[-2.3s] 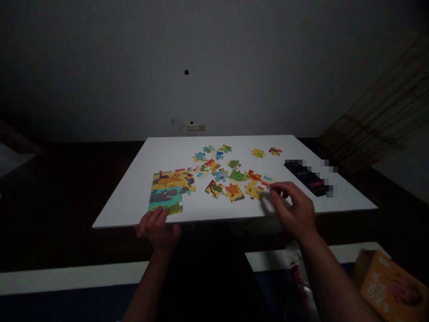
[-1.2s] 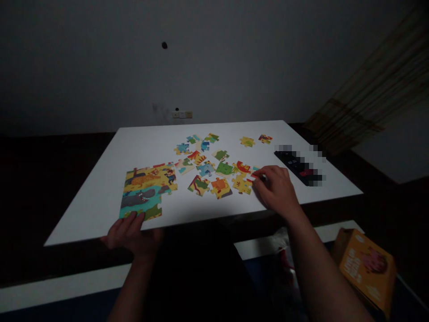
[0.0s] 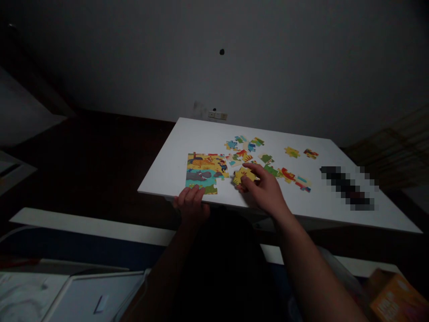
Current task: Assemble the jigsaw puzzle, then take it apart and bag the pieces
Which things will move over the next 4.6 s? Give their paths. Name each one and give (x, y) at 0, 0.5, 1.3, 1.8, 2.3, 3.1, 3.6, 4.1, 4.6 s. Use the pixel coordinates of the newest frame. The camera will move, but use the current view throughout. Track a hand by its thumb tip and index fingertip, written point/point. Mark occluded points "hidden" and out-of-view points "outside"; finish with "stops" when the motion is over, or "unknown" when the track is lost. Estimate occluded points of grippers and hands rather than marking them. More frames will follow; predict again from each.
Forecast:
yellow puzzle piece: (243, 177) (232, 168) (227, 171) stops
left hand: (202, 200)/(200, 191) (203, 202)/(203, 190) (197, 201)/(196, 185) (231, 185)/(229, 170) (234, 184)/(231, 168) stops
right hand: (242, 178)/(242, 165) (234, 168)/(234, 161) (262, 173)/(256, 170) (310, 181)/(301, 178) (310, 182)/(302, 180) (320, 188)/(311, 189) stops

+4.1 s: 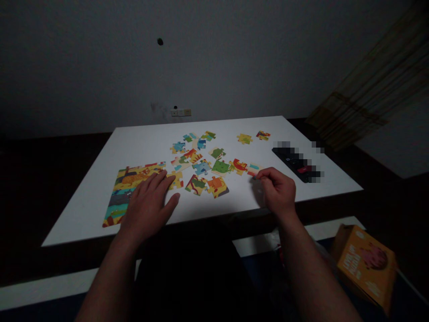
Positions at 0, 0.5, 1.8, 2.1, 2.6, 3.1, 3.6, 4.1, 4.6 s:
yellow puzzle piece: (244, 139) (244, 139) (245, 145) (232, 138) (161, 203) (164, 205) (172, 201) stops
left hand: (176, 194)/(174, 178) (176, 194)/(174, 178) (113, 213)/(121, 200) (119, 214)/(126, 199) (119, 217)/(125, 201) (119, 217)/(125, 201) (121, 216)/(125, 200) (120, 215)/(126, 200) (122, 211)/(126, 196)
right hand: (263, 179)/(257, 181) (263, 180)/(257, 181) (243, 147)/(247, 138) (230, 146)/(235, 135) (161, 203)/(165, 195) (165, 204)/(166, 195) (172, 198)/(174, 192) (173, 196)/(174, 192) (176, 194)/(176, 194)

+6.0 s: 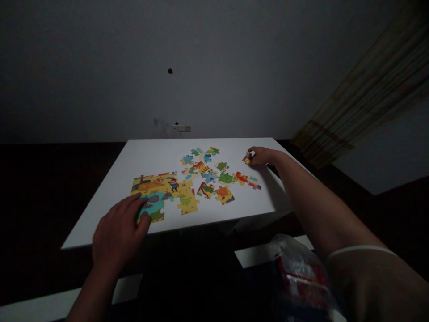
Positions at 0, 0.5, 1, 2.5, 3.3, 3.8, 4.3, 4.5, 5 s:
red and yellow puzzle piece: hidden (234, 184) (209, 195) (241, 194) (243, 197) stops
green and teal puzzle piece: (213, 151) (213, 151) (213, 151) (213, 151) (213, 152) (219, 153) (212, 189) (207, 200) (203, 206)

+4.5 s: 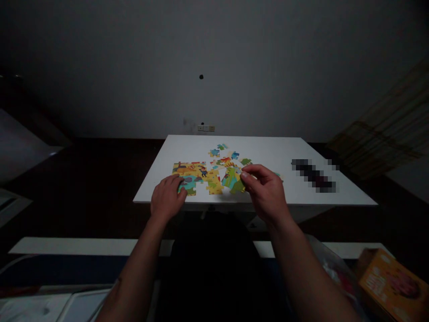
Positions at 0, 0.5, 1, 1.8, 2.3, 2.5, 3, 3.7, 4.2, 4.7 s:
green and teal puzzle piece: (233, 180) (228, 187) (205, 188) (199, 187) (198, 188) (197, 188) (199, 187) hidden hidden hidden
left hand: (183, 188)/(184, 179) (183, 188)/(184, 180) (182, 189)/(183, 180) (182, 189)/(183, 181) (182, 189)/(183, 180) (182, 189)/(184, 180) (182, 189)/(184, 180) (203, 198)/(206, 187) (208, 200)/(209, 187) (213, 208)/(215, 189)
right hand: (242, 173)/(241, 171) (235, 184)/(235, 183) (209, 189)/(207, 179) (204, 187)/(204, 180) (201, 187)/(205, 182) (203, 188)/(206, 185) (204, 193)/(205, 184) (208, 190)/(209, 180) (220, 194)/(214, 190) (221, 202)/(214, 193)

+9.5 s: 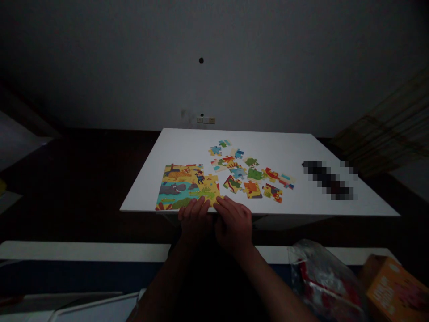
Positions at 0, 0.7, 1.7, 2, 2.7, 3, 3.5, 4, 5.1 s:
light blue and yellow puzzle piece: (216, 150) hidden (202, 168) stops
blue and white puzzle piece: (239, 154) (239, 154) (239, 154) (239, 154) (239, 154) (239, 154) (239, 157) (240, 156) (201, 159)
left hand: (208, 212)/(209, 203) (199, 216)/(203, 204) (197, 216)/(201, 204) (197, 215)/(202, 203) (200, 188)/(199, 171) (204, 187)/(199, 170) stops

